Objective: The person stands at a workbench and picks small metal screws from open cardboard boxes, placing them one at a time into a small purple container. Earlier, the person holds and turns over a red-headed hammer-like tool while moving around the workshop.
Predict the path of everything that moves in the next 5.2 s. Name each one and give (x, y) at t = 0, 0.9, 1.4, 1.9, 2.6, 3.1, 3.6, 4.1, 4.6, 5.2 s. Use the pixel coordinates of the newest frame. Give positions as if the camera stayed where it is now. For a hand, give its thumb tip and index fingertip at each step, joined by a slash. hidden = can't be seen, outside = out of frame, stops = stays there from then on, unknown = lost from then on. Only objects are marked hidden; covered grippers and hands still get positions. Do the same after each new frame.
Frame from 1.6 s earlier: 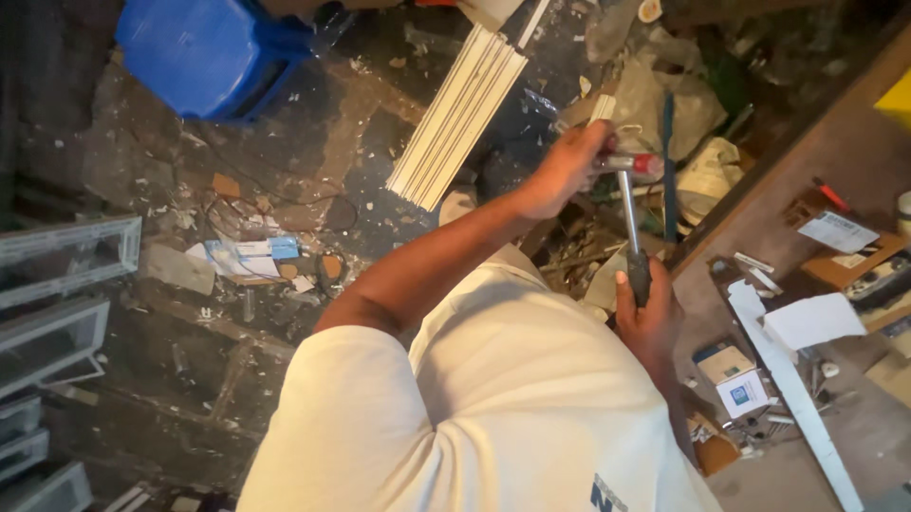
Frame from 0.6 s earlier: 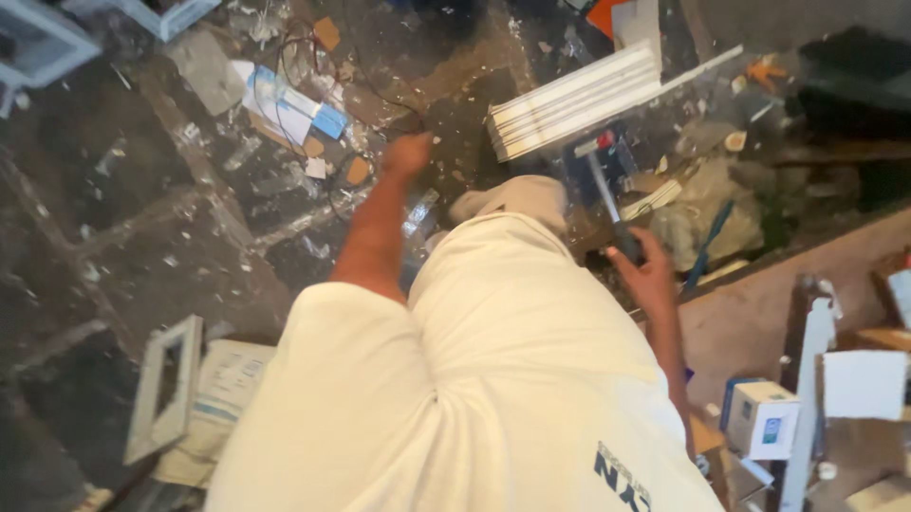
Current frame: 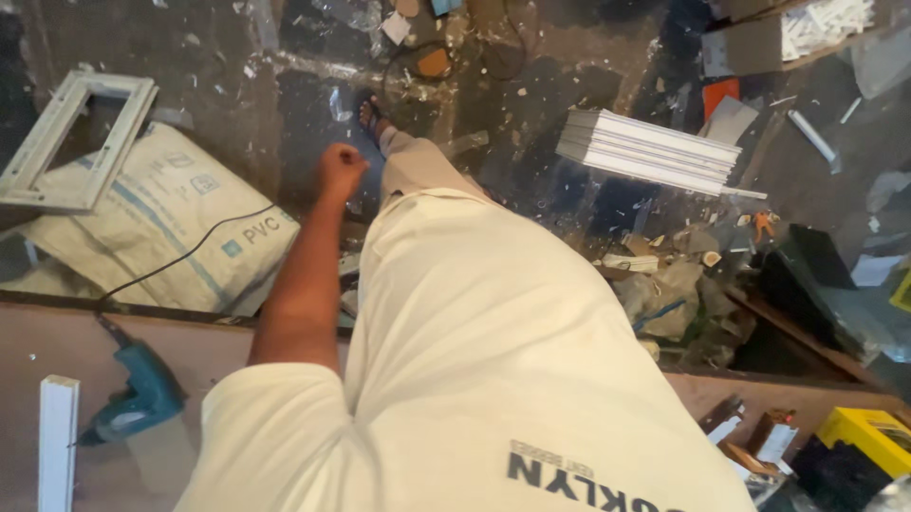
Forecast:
soft-face hammer with black grip: (617, 213) (567, 125) outside outside outside outside outside outside outside outside
left hand: (377, 151)/(363, 140) (295, 189)/(288, 196) (245, 91)/(247, 97) (260, 109)/(257, 120) outside (171, 36)/(188, 64) outside outside outside outside
right hand: (566, 280)/(575, 274) (576, 126)/(577, 132) outside outside outside outside outside outside outside outside

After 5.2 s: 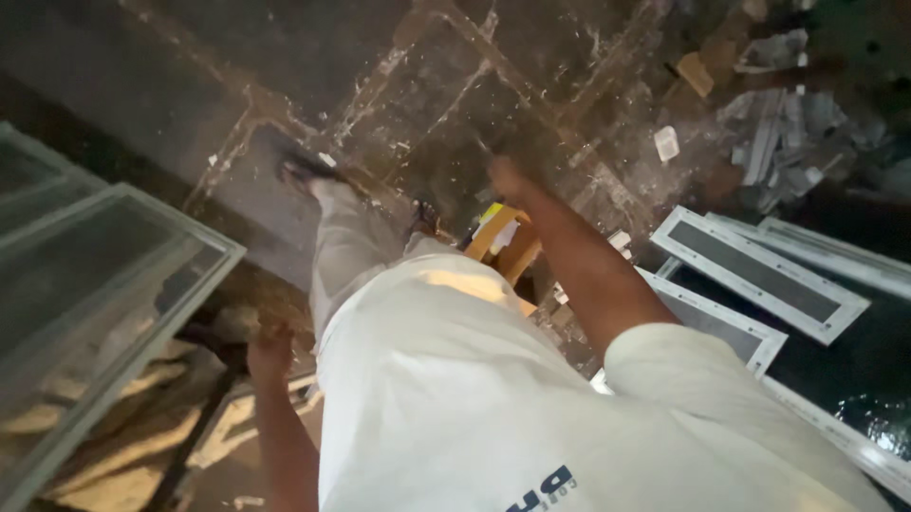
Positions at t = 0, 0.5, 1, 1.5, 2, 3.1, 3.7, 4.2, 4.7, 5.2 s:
soft-face hammer with black grip: (487, 151) (420, 90) (436, 79) outside outside outside outside outside outside outside
left hand: (295, 327)/(289, 324) (158, 241)/(156, 242) (80, 37)/(106, 49) (35, 68)/(57, 77) (62, 65)/(73, 73) unknown
right hand: (483, 170)/(487, 168) (414, 99)/(418, 92) (429, 80)/(433, 93) outside outside outside outside outside outside outside

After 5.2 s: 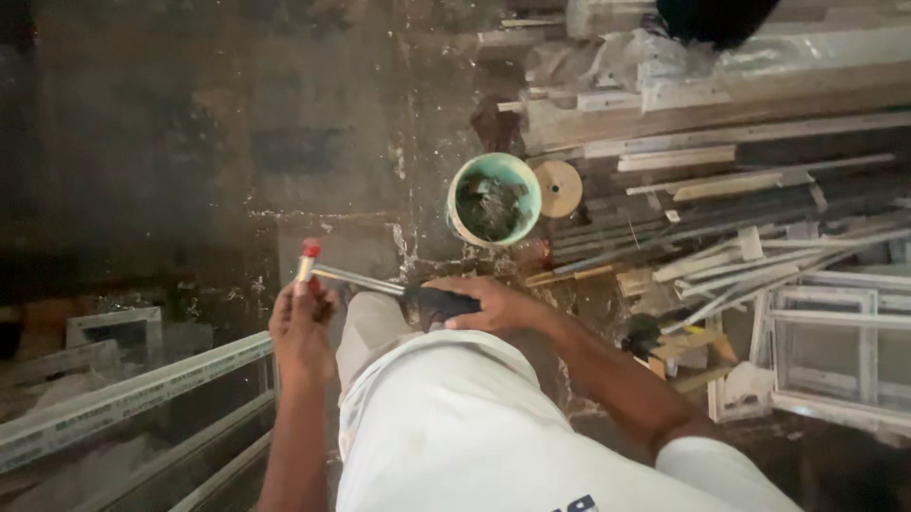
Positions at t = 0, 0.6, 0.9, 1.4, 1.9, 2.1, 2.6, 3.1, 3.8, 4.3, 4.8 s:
soft-face hammer with black grip: (387, 287) (303, 113) (247, 54) outside outside outside outside outside outside outside outside
left hand: (300, 288)/(309, 282) (193, 116)/(201, 109) (145, 59)/(159, 57) outside outside outside outside outside outside outside outside
right hand: (450, 329)/(425, 287) (364, 145)/(340, 109) (316, 88)/(289, 53) outside outside outside outside outside outside outside outside

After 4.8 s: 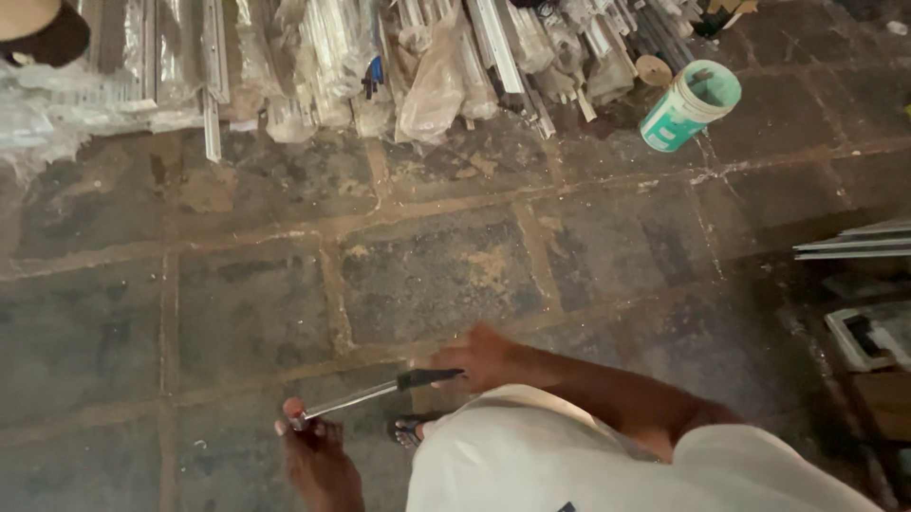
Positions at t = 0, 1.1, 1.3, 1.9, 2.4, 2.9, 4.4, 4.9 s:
soft-face hammer with black grip: (382, 390) (584, 309) (589, 302) (644, 234) (698, 204) (766, 166) outside outside
red plastic hammer tip: hidden hidden (526, 264) (605, 193) (664, 141) (742, 106) hidden (880, 61)
left hand: (279, 428)/(302, 413) (509, 287)/(503, 274) (531, 272)/(522, 260) (608, 161)/(604, 173) (679, 143)/(669, 140) (740, 104)/(735, 106) (875, 59)/(865, 73) (884, 51)/(880, 61)
right hand: (440, 389)/(415, 367) (610, 346)/(612, 323) (612, 344)/(613, 321) (648, 298)/(653, 284) (691, 263)/(696, 256) (755, 215)/(761, 207) outside outside

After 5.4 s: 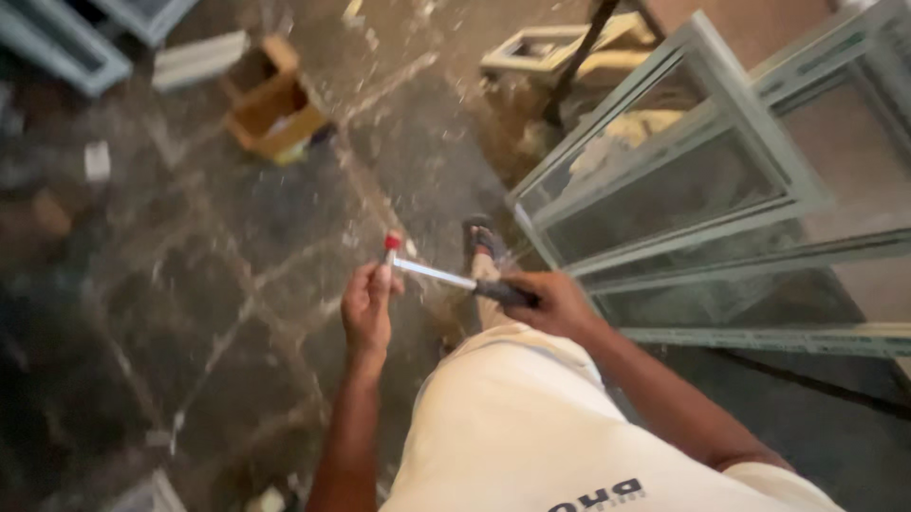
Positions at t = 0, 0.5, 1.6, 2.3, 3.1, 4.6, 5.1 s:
soft-face hammer with black grip: (463, 283) (436, 118) outside outside outside outside outside
left hand: (383, 273)/(391, 275) (378, 137)/(367, 147) outside outside outside outside outside
right hand: (507, 312)/(501, 285) (489, 125)/(487, 106) outside outside outside outside outside

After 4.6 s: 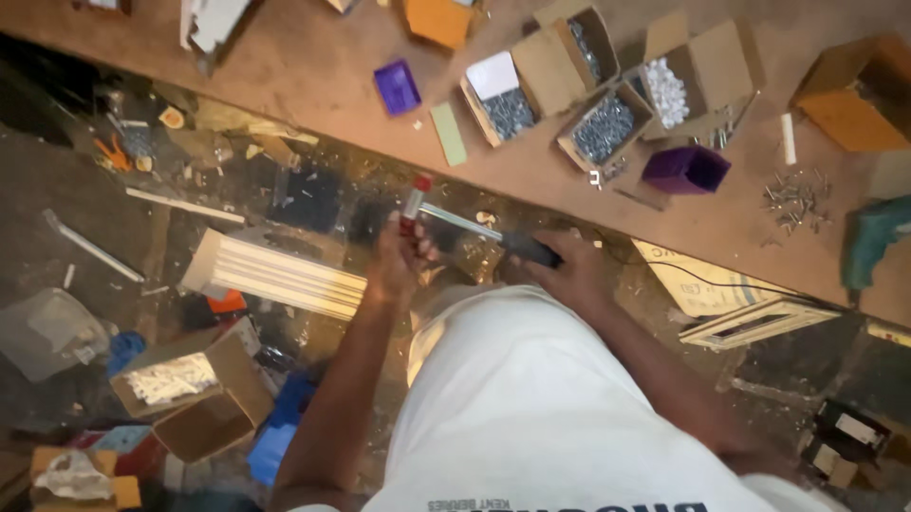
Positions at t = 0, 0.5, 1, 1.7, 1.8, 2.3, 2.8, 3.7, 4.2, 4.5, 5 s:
soft-face hammer with black grip: (487, 232) (486, 182) (493, 160) (495, 126) (497, 112) (572, 95) (624, 55) (538, 67) (387, 49) (243, 51) (409, 5)
red plastic hammer tip: (407, 226) (409, 166) (417, 166) (431, 127) (431, 122) (321, 53) (211, 19) outside hidden hidden hidden
left hand: (392, 214)/(416, 230) (397, 154)/(417, 179) (397, 152)/(412, 160) (420, 119)/(437, 134) (423, 113)/(435, 128) (333, 57)/(327, 50) outside/(148, 4) outside (429, 74)/(441, 79) (297, 89)/(284, 78) (386, 65)/(379, 11)
right hand: (519, 265)/(531, 239) (518, 218)/(527, 191) (517, 184)/(528, 155) (515, 162)/(529, 144) (511, 155)/(525, 141) (508, 126)/(509, 131) (586, 89)/(582, 95) (523, 103)/(525, 116) (399, 103)/(399, 53) (384, 138)/(386, 103) (417, 186)/(430, 167)

